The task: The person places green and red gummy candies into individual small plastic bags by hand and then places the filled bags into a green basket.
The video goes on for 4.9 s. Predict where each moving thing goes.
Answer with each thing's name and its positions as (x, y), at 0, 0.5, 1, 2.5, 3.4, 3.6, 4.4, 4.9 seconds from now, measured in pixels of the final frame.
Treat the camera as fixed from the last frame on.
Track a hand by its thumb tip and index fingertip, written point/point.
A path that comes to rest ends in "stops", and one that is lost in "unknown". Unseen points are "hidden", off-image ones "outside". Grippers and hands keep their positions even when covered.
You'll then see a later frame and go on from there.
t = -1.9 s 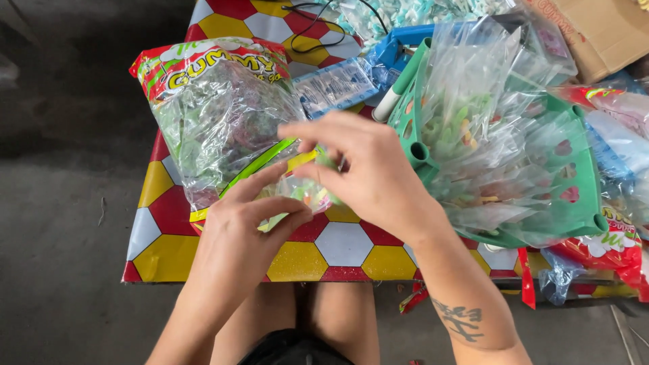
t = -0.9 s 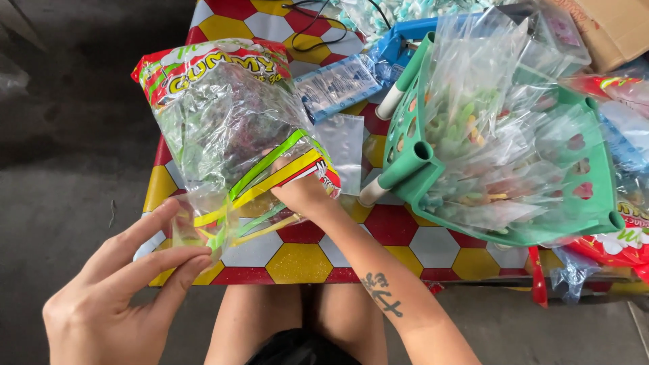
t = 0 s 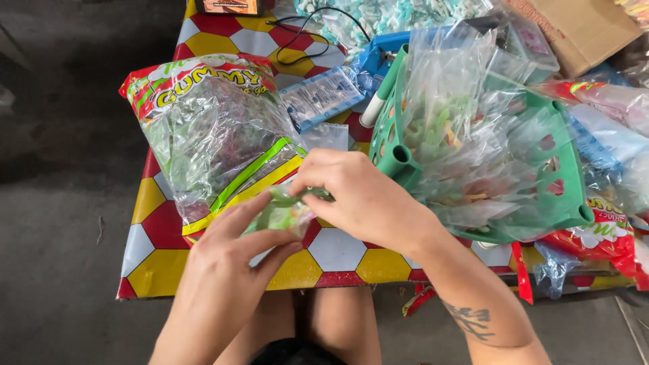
small clear plastic bag: (284, 213) (320, 201) (344, 183) (470, 69) (451, 82) stops
small clear plastic bag: (327, 138) (327, 138) (327, 138) (319, 147) (320, 292) (315, 286) (141, 312) (169, 316)
bunch of green gummy worms: (309, 193) (326, 180) hidden hidden hidden hidden hidden hidden
left hand: (295, 248)/(295, 237) (330, 219)/(331, 214) (342, 196)/(341, 193) (316, 183)/(329, 167) (320, 293)/(319, 283) (310, 297)/(315, 284) outside/(79, 349) outside/(142, 360)
right hand: (304, 194)/(292, 192) (320, 182)/(288, 155) (404, 210)/(404, 169) (468, 95)/(478, 91) (325, 281)/(309, 232) (317, 302)/(304, 248) (250, 220)/(240, 208) (206, 179)/(198, 151)

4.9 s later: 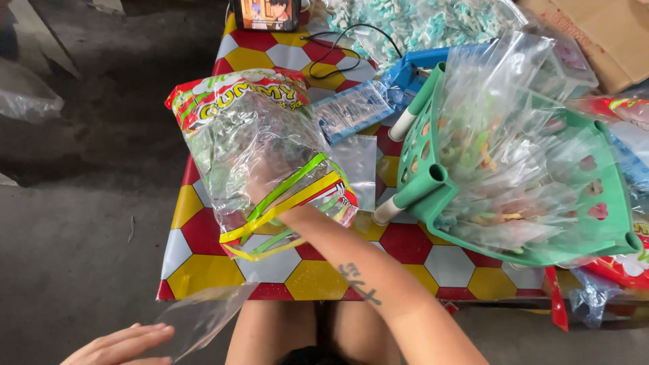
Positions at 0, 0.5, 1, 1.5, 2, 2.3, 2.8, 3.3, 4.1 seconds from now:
small clear plastic bag: (203, 319) (249, 298) (272, 284) (295, 259) (314, 248) (274, 235) (252, 238) (235, 244) (261, 241)
bunch of green gummy worms: hidden hidden (304, 215) (349, 230) (336, 231) (283, 237) (257, 245) (245, 253) hidden
left hand: outside/(179, 361) (222, 352)/(228, 336) (259, 328)/(256, 315) (298, 286)/(296, 284) (326, 273)/(330, 266) (267, 260)/(263, 254) (252, 267)/(252, 264) (239, 272)/(235, 269) (266, 264)/(264, 260)
right hand: (241, 187)/(236, 160) (286, 192)/(279, 182) (306, 208)/(335, 212) (368, 232)/(368, 227) (343, 235)/(323, 213) (315, 224)/(300, 222) (312, 228)/(311, 223) (288, 218)/(291, 193) (335, 219)/(329, 210)

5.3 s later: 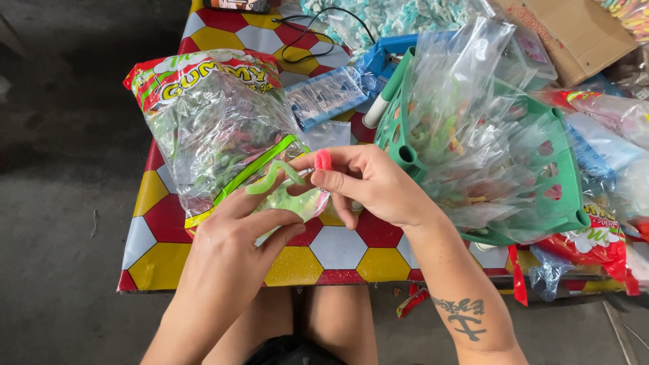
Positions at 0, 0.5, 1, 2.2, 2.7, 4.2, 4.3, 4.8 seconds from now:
small clear plastic bag: (294, 203) (283, 208) (218, 218) (299, 210) (363, 196) (492, 92) (488, 94) (494, 82)
small clear plastic bag: (329, 136) (329, 136) (329, 136) (329, 136) (329, 136) (329, 136) (329, 136) (331, 149)
green and red gummy worms: (299, 170) (295, 195) hidden hidden hidden hidden hidden hidden
green gummy worm: hidden hidden (278, 203) (307, 187) hidden hidden hidden hidden
left hand: (299, 228)/(298, 221) (285, 232)/(288, 228) (217, 247)/(212, 242) (298, 242)/(301, 231) (360, 210)/(358, 205) (305, 239)/(308, 219) (319, 241)/(321, 229) (318, 200)/(327, 181)
right hand: (311, 175)/(288, 168) (302, 199)/(294, 201) (277, 218)/(295, 197) (342, 193)/(330, 186) (403, 151)/(393, 120) (476, 115)/(485, 99) (471, 115)/(483, 105) (468, 115)/(519, 69)

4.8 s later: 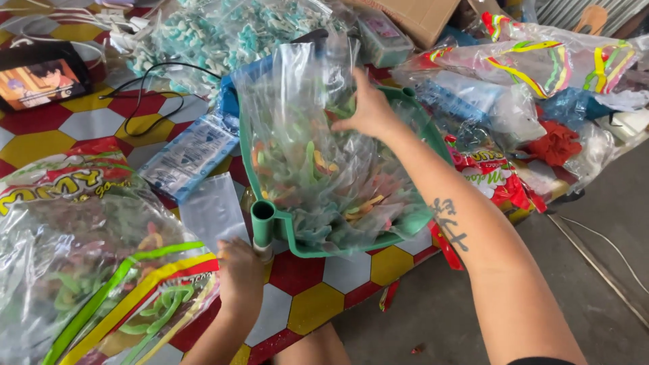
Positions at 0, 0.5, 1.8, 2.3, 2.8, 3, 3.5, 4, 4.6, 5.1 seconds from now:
small clear plastic bag: (213, 213) (213, 213) outside outside outside outside outside outside outside outside
red and yellow gummy worms: hidden hidden hidden hidden hidden hidden (189, 300) (183, 291) (185, 319) (180, 331)
left hand: (230, 265)/(232, 241) (231, 253)/(234, 247) outside unknown
right hand: (331, 126)/(355, 67) (379, 143)/(392, 93) outside (13, 260)/(31, 191) (97, 247)/(77, 233) (93, 266)/(99, 278) (193, 286)/(219, 289) (183, 285)/(196, 295) (196, 330)/(178, 313) (179, 348)/(151, 325)

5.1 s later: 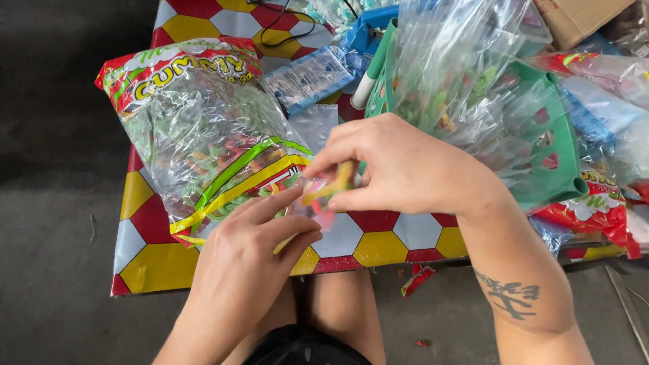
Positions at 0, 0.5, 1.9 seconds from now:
small clear plastic bag: (314, 203) (231, 213) (287, 198)
red and yellow gummy worms: (330, 189) (225, 238) hidden
red gummy worm: hidden (286, 205) (297, 181)
left hand: (317, 232)/(316, 226) (233, 218)/(231, 211) (266, 201)/(267, 199)
right hand: (328, 199)/(306, 176) (296, 225)/(302, 212) (333, 178)/(333, 185)

